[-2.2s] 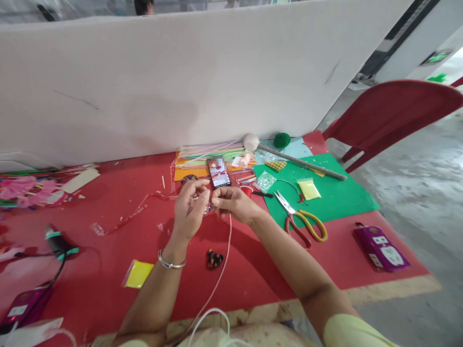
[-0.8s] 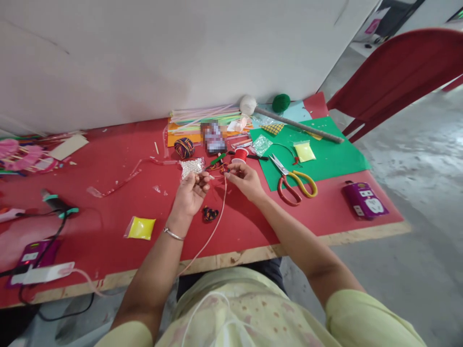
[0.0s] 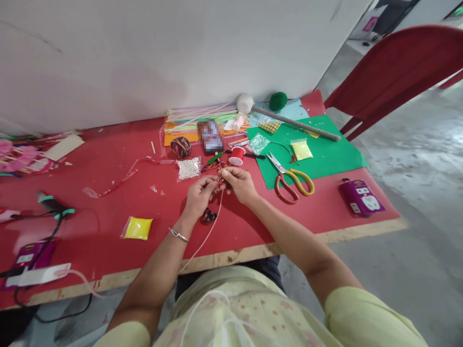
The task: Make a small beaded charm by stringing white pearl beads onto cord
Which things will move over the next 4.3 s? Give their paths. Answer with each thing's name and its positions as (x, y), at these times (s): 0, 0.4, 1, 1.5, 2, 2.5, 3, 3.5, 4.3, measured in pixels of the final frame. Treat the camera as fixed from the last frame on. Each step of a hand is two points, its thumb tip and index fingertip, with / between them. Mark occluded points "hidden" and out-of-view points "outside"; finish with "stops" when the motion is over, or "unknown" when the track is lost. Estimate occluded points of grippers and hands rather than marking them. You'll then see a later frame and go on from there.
white pearl beads on thin red cord: (220, 181) (220, 185) (219, 185) (223, 183) (226, 184) (212, 188) stops
dark multicolored yarn charm: (209, 216) (209, 216) (209, 216) (209, 216) (205, 200) (194, 180) (194, 179) (191, 182) (193, 186)
left hand: (216, 181)/(216, 187) (215, 184)/(216, 184) (215, 185)/(217, 186) (205, 180)/(207, 180) (210, 204)/(212, 197) (195, 183)/(190, 173) (197, 184)/(190, 176) (197, 183)/(190, 175) (190, 179)/(192, 177)
right hand: (222, 172)/(219, 174) (219, 175)/(216, 168) (218, 178)/(217, 174) (223, 174)/(223, 175) (223, 176)/(221, 174) (214, 191)/(213, 192) stops

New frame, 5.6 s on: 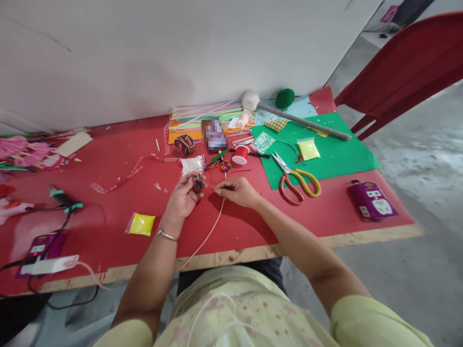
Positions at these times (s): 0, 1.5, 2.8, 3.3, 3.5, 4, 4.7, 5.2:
white pearl beads on thin red cord: (214, 188) (213, 188) (219, 189) (222, 190) (222, 193) (222, 197) (214, 189) (212, 187)
dark multicolored yarn charm: (198, 183) (200, 185) (215, 196) (216, 199) (217, 201) (218, 202) (208, 196) (207, 194)
left hand: (195, 179)/(196, 174) (198, 181)/(202, 176) (218, 190)/(219, 190) (219, 193)/(220, 193) (222, 194)/(220, 197) (220, 196)/(221, 197) (210, 185)/(211, 186) (207, 183)/(208, 183)
right hand: (216, 191)/(215, 192) (217, 190)/(214, 190) (217, 179)/(219, 183) (221, 172)/(223, 179) (221, 174)/(222, 176) (222, 173)/(223, 176) (230, 176)/(233, 178) (221, 186)/(220, 188)

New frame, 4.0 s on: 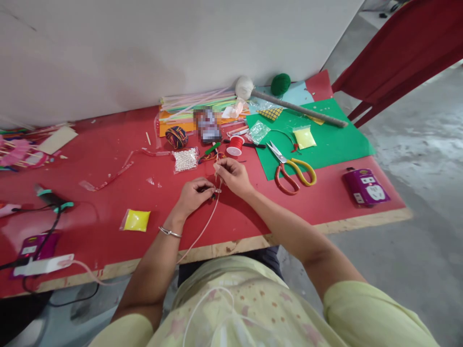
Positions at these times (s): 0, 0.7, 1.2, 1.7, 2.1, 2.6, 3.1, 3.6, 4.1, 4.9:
white pearl beads on thin red cord: (217, 190) (208, 182) (207, 180) (212, 176) (212, 178) (208, 179) (205, 180) (208, 179) (206, 179) (204, 179)
dark multicolored yarn charm: (213, 195) (202, 189) (201, 188) (209, 186) (207, 188) stops
left hand: (215, 189)/(216, 190) (204, 178)/(206, 179) (200, 176)/(202, 176) (204, 179)/(205, 180) (204, 179)/(203, 177) (201, 178)/(196, 179) (203, 180)/(202, 177) (205, 181)/(206, 179) (204, 179)/(202, 181) (202, 179)/(200, 182)
right hand: (215, 165)/(217, 168) (224, 168)/(227, 170) (216, 179)/(214, 181) (216, 170)/(218, 176) (212, 175)/(212, 178) (206, 176)/(208, 177) (203, 180)/(205, 180) (207, 180)/(211, 180) (210, 176)/(205, 169) (208, 178)/(204, 179)

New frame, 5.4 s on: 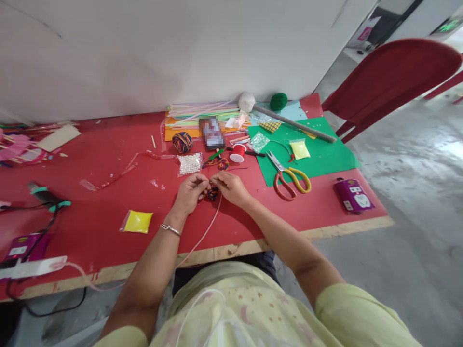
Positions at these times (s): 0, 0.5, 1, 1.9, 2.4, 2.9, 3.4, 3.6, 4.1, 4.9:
right hand: (213, 181)/(211, 185) (214, 183)/(212, 185) (213, 182)/(211, 183) (213, 183)/(213, 187) (215, 183)/(214, 185) (214, 181)/(214, 185) (214, 180)/(209, 176) (212, 183)/(208, 182) (213, 183)/(211, 187) (214, 184)/(212, 188)

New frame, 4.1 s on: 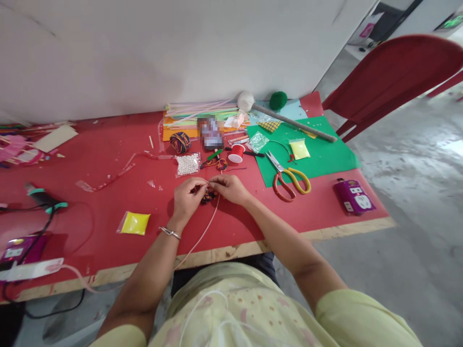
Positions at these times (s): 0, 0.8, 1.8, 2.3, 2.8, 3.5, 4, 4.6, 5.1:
left hand: (205, 185)/(208, 186) (205, 185)/(207, 185) (194, 186)/(195, 187) (209, 193)/(207, 195) (205, 189)/(199, 191) (203, 186)/(204, 187) (203, 185)/(204, 187) (193, 188)/(193, 190) (206, 194)/(208, 190)
right hand: (210, 184)/(209, 188) (211, 185)/(210, 189) (224, 182)/(225, 185) (213, 185)/(207, 185) (212, 189)/(210, 189) (209, 187)/(203, 188) (208, 187)/(206, 189) (215, 193)/(214, 195) (209, 188)/(207, 193)

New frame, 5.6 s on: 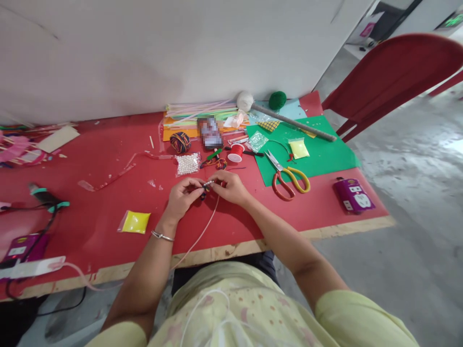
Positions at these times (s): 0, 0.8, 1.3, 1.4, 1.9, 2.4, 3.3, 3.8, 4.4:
white pearl beads on thin red cord: (208, 183) (211, 182) (215, 178) (218, 176) (207, 165) (206, 163) (201, 172) (198, 178) (199, 172)
dark multicolored yarn charm: (203, 190) (209, 194) (214, 190) (214, 189) (208, 178) (205, 180) (199, 180) (197, 186) (195, 179)
left hand: (203, 190)/(201, 189) (211, 191)/(210, 190) (212, 189)/(214, 186) (217, 193)/(217, 186) (207, 180)/(207, 172) (199, 175)/(205, 173) (196, 183)/(197, 172) (202, 188)/(202, 173) (199, 183)/(198, 172)
right hand: (211, 184)/(208, 184) (213, 183)/(206, 178) (217, 177)/(213, 171) (220, 175)/(215, 169) (206, 161)/(208, 163) (202, 158)/(206, 162) (205, 168)/(205, 169) (199, 181)/(198, 177) (197, 184)/(194, 165)

